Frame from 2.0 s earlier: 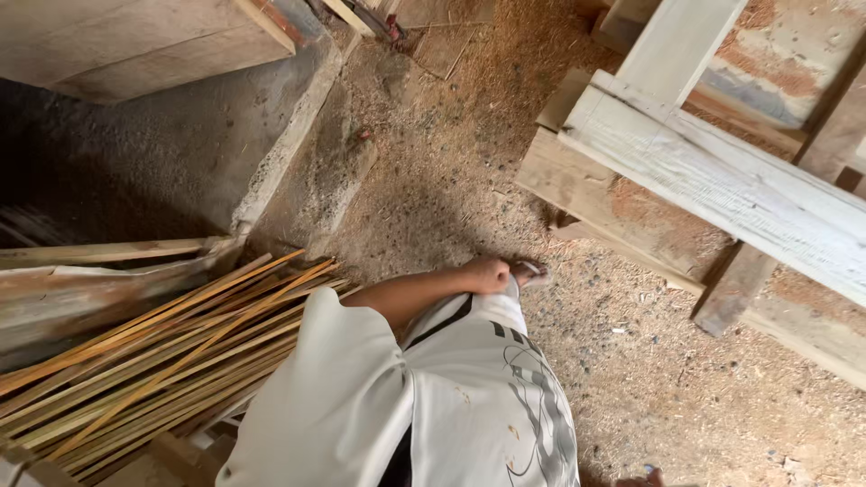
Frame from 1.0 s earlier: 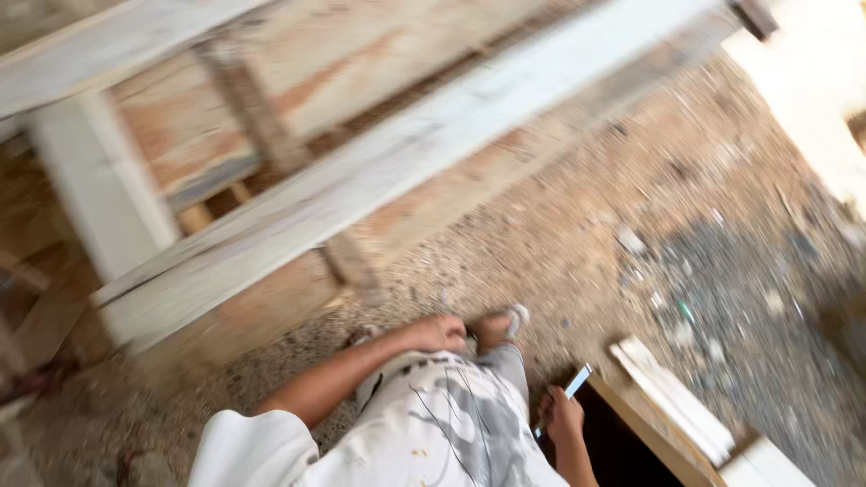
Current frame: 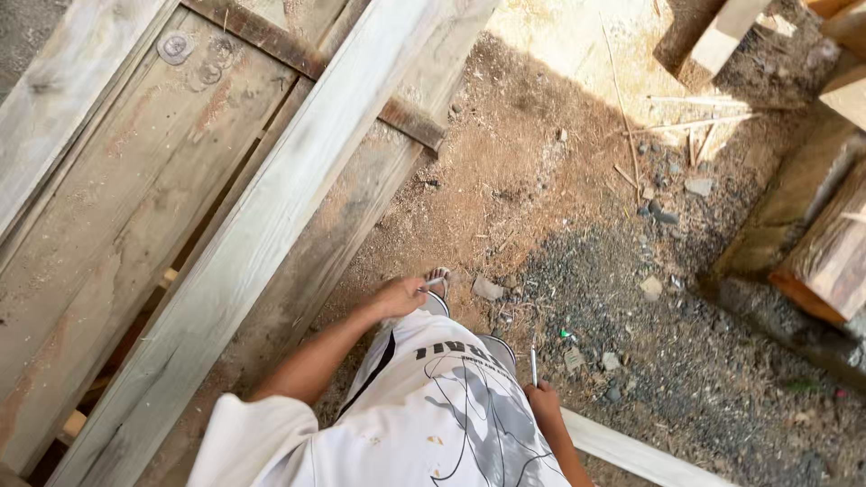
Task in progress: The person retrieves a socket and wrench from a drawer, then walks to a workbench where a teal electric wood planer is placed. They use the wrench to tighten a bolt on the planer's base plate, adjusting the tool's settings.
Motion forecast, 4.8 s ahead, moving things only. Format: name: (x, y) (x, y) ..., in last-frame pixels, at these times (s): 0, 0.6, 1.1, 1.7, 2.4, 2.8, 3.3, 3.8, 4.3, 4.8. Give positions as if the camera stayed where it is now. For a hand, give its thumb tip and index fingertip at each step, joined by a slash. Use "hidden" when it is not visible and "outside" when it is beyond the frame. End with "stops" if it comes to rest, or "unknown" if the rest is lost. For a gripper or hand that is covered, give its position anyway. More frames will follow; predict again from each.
chrome T-handle wrench: (534, 379) (647, 196) outside outside outside outside outside outside outside outside
left hand: (427, 298)/(422, 294) (551, 145)/(545, 148) (588, 9)/(582, 19) outside outside outside outside outside outside outside
right hand: (522, 384)/(520, 385) (638, 208)/(639, 212) outside/(688, 4) outside outside outside outside outside outside outside

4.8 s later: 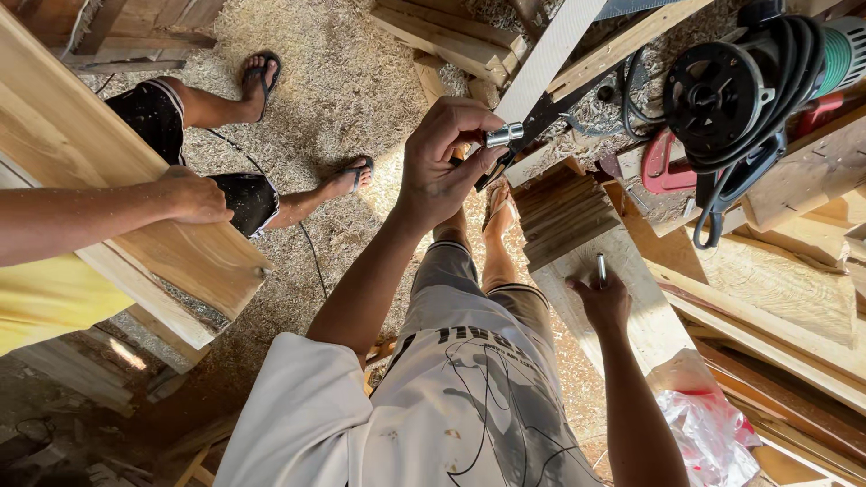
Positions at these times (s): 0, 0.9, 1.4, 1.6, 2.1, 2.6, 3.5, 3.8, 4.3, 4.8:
chrome T-handle wrench: (602, 273) (599, 272) (598, 277) (597, 248) (673, 63) (665, 61) (671, 65) (670, 66) (665, 74) (660, 75)
chrome socket: (503, 134) (481, 124) outside outside outside hidden hidden hidden hidden hidden
left hand: (504, 147)/(498, 124) (479, 140)/(470, 115) outside outside outside outside outside outside outside outside
right hand: (568, 283)/(593, 291) (565, 282)/(589, 289) (566, 285)/(588, 293) (578, 244)/(583, 260) (689, 30)/(669, 49) (665, 42)/(649, 54) (668, 47)/(648, 54) (668, 47)/(649, 53) (662, 62)/(638, 72) (660, 60)/(639, 71)

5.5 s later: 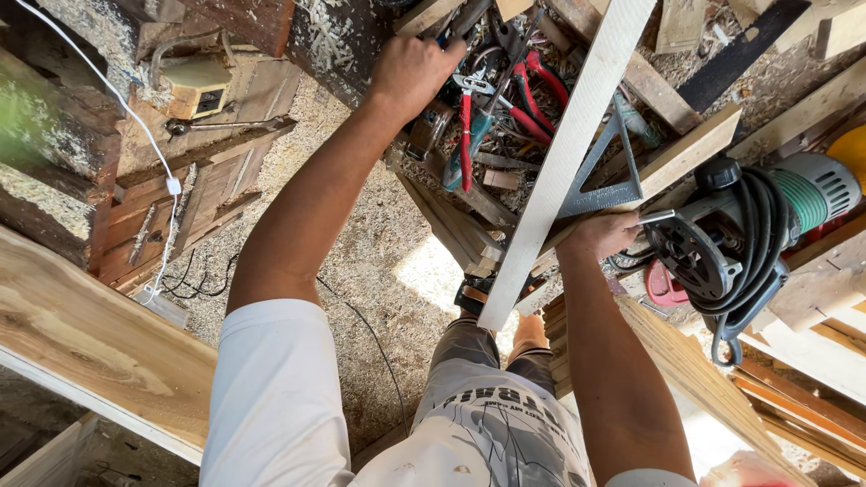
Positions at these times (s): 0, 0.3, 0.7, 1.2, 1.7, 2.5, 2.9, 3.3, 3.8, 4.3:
chrome T-handle wrench: (645, 219) (646, 216) (658, 202) (662, 193) (433, 444) outside outside outside outside outside
chrome socket: hidden (443, 51) (425, 221) (489, 427) outside outside outside outside outside hidden
left hand: (424, 52)/(443, 43) (444, 57)/(443, 34) (441, 234)/(407, 214) (507, 441)/(502, 420) outside outside outside outside outside outside
right hand: (638, 215)/(625, 209) (641, 212)/(632, 206) (649, 197)/(634, 187) (672, 170)/(651, 164) (444, 454)/(448, 448) outside outside outside outside/(240, 486) outside

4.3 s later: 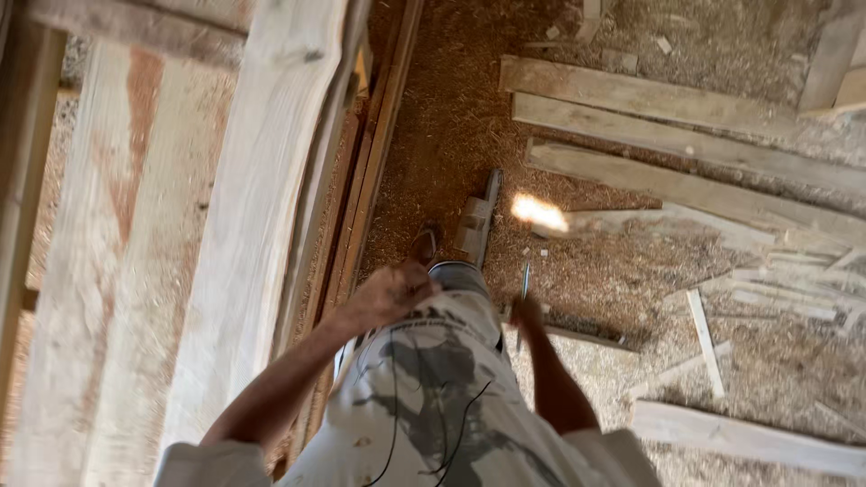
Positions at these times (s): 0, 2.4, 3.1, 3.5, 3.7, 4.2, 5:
chrome T-handle wrench: (522, 300) outside outside outside outside outside outside
left hand: (434, 287)/(431, 290) outside outside outside outside outside outside
right hand: (513, 296)/(510, 300) outside outside outside outside outside outside

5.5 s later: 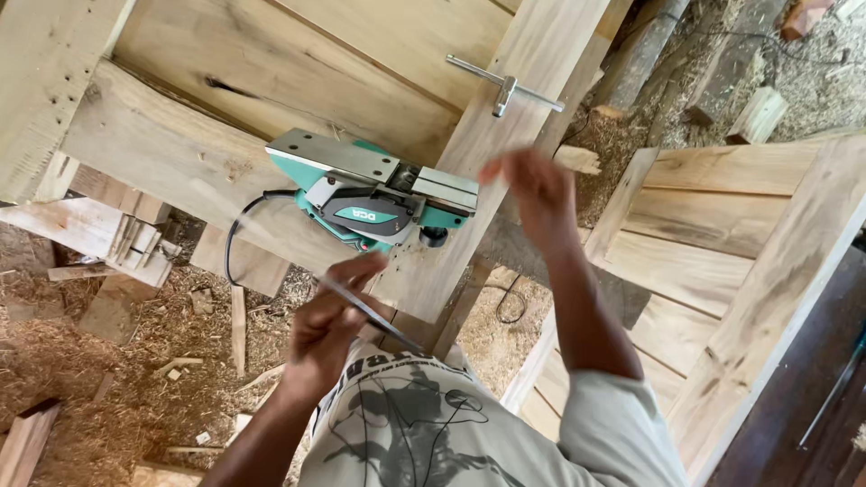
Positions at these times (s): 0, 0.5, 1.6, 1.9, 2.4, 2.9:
steel try square with dark handle: (338, 291) (416, 227) (392, 176) (419, 187) hidden hidden
left hand: (360, 312)/(378, 313) (423, 291)/(452, 290) (376, 264)/(365, 240) (376, 260)/(364, 241) (407, 253)/(398, 191) (406, 241)/(387, 185)
right hand: (514, 161)/(495, 175) (455, 326)/(425, 317) (447, 191)/(421, 169) (446, 191)/(423, 177) unknown

